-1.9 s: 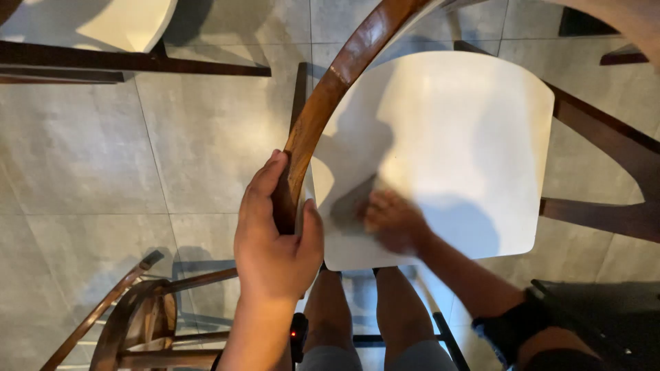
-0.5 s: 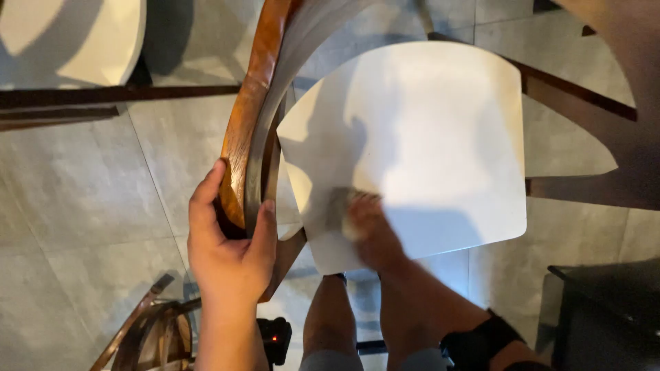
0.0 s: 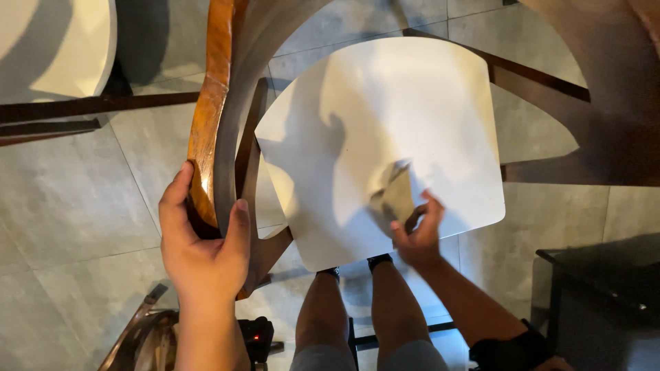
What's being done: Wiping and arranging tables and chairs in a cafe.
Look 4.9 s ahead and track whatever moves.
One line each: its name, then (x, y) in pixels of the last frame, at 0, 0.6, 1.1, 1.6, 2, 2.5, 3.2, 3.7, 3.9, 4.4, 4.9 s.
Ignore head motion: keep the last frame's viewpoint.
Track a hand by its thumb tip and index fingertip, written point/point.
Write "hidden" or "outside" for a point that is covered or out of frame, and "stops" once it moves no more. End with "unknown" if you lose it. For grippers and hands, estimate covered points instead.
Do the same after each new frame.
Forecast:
wooden armchair with white seat: (384, 144) (394, 138) (395, 136) (394, 132) (395, 131) (392, 122) (384, 131) (374, 130) (366, 133) (354, 139) (352, 131)
beige wiping cloth: (394, 198) (373, 214) (380, 210) (459, 155) (463, 178) (424, 166) (430, 117) (399, 125) (379, 93) (407, 74) (381, 65)
left hand: (241, 203)/(187, 166) (246, 205)/(189, 167) (245, 202)/(186, 166) (246, 200)/(189, 164) (249, 196)/(191, 160) (250, 196)/(187, 158) (261, 199)/(198, 160) (247, 198)/(189, 162) (247, 197)/(188, 161) (248, 195)/(198, 162) (241, 191)/(190, 161)
right hand: (392, 225)/(412, 199) (375, 251)/(369, 224) (373, 237)/(370, 213) (433, 180)/(446, 149) (439, 207)/(448, 176) (413, 188)/(427, 154) (420, 141)/(435, 106) (402, 146)/(410, 109) (377, 123)/(384, 94) (393, 121)/(396, 89) (389, 92)/(391, 58)

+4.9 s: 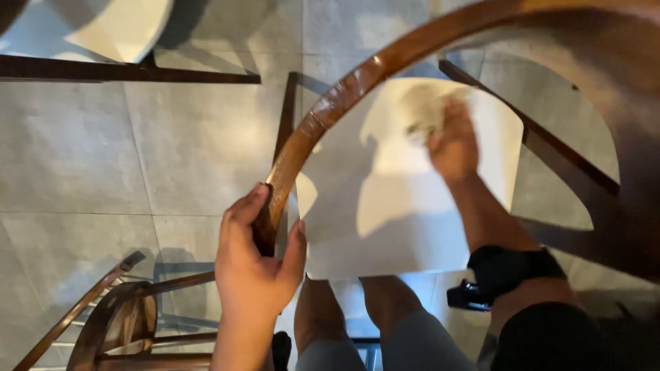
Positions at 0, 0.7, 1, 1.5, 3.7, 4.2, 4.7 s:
wooden armchair with white seat: (402, 175) (411, 188) (423, 204) (425, 218) (391, 191) stops
beige wiping cloth: (431, 109) (456, 231) (410, 271) outside outside outside outside
left hand: (298, 224)/(260, 188) (299, 230)/(261, 187) (317, 248)/(280, 200) (315, 289)/(287, 226) unknown
right hand: (432, 136)/(443, 105) (453, 256)/(473, 231) (405, 307)/(415, 281) outside outside outside outside/(647, 294)

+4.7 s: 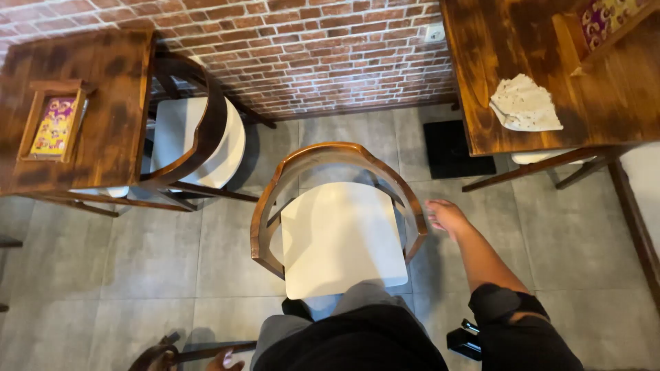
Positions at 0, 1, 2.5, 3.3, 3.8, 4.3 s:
wooden armchair with white seat: (340, 232) (340, 232) (340, 232) (350, 203) (363, 213) (391, 225)
left hand: (245, 368)/(233, 351) (223, 256)/(222, 243) (315, 109)/(323, 82) (325, 110)/(326, 107) (338, 117)/(338, 114) (358, 129)/(352, 123)
right hand: (430, 202)/(427, 203) (407, 317)/(408, 322) (290, 290)/(298, 295) (273, 213)/(280, 210) (281, 222)/(295, 213) (319, 252)/(331, 242)

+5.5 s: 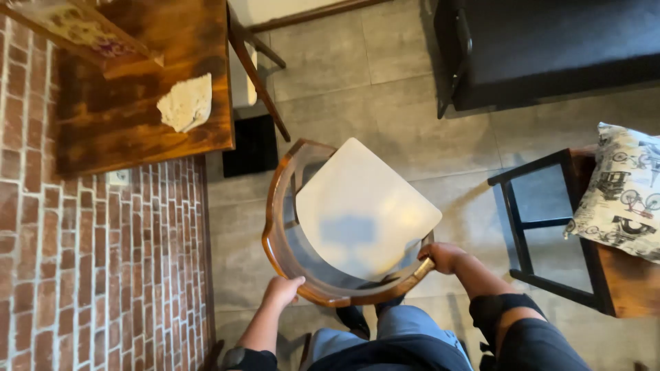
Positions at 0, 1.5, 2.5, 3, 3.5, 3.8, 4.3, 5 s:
wooden armchair with white seat: (358, 214) (353, 211) (321, 228) (291, 234) (259, 237) (239, 228) (231, 231) (217, 232)
left hand: (303, 278)/(298, 284) (286, 194)/(287, 186) (255, 226)/(252, 231) (228, 269)/(231, 268) (202, 274)/(201, 276) (178, 245)/(182, 246) (174, 231)/(180, 229) (170, 228)/(166, 223)
right hand: (428, 268)/(420, 257) (428, 257)/(449, 253) (404, 250)/(400, 252) (370, 215)/(372, 216) (332, 202)/(335, 202) (309, 194)/(312, 197) (300, 192)/(301, 195) (267, 180)/(266, 192)

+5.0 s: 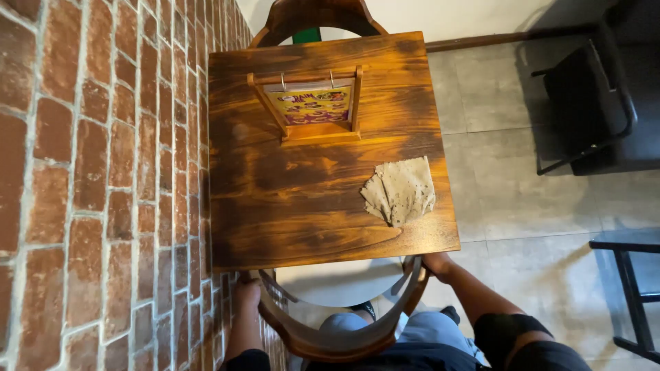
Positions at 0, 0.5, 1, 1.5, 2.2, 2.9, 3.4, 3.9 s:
wooden armchair with white seat: (338, 291) (336, 282) (334, 282) (335, 279) (325, 269) (318, 278) (319, 275) (335, 252)
left hand: (261, 277)/(252, 270) (261, 276)/(251, 271) (259, 277)/(249, 267) (266, 275)/(250, 273) (274, 283)/(248, 289) (314, 325)/(268, 338) (341, 335)/(289, 335) (359, 338)/(304, 330)
right hand: (414, 241)/(407, 253) (414, 248)/(407, 244) (407, 253)/(400, 247) (410, 255)/(408, 255) (462, 308)/(463, 286) (533, 358)/(532, 339) unknown

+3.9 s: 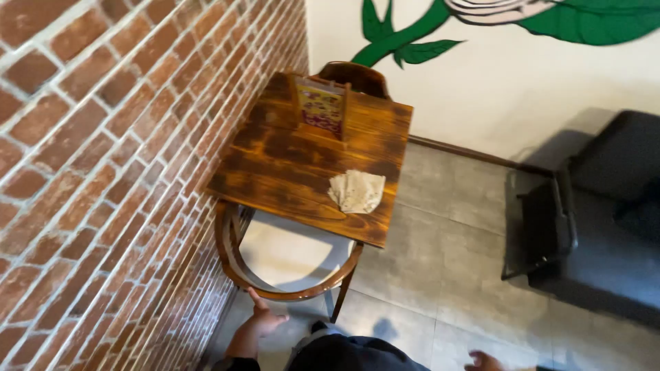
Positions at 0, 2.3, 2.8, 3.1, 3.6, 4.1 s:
beige wiping cloth: (357, 192) hidden hidden hidden outside outside
left hand: (288, 317)/(247, 290) outside outside outside outside outside

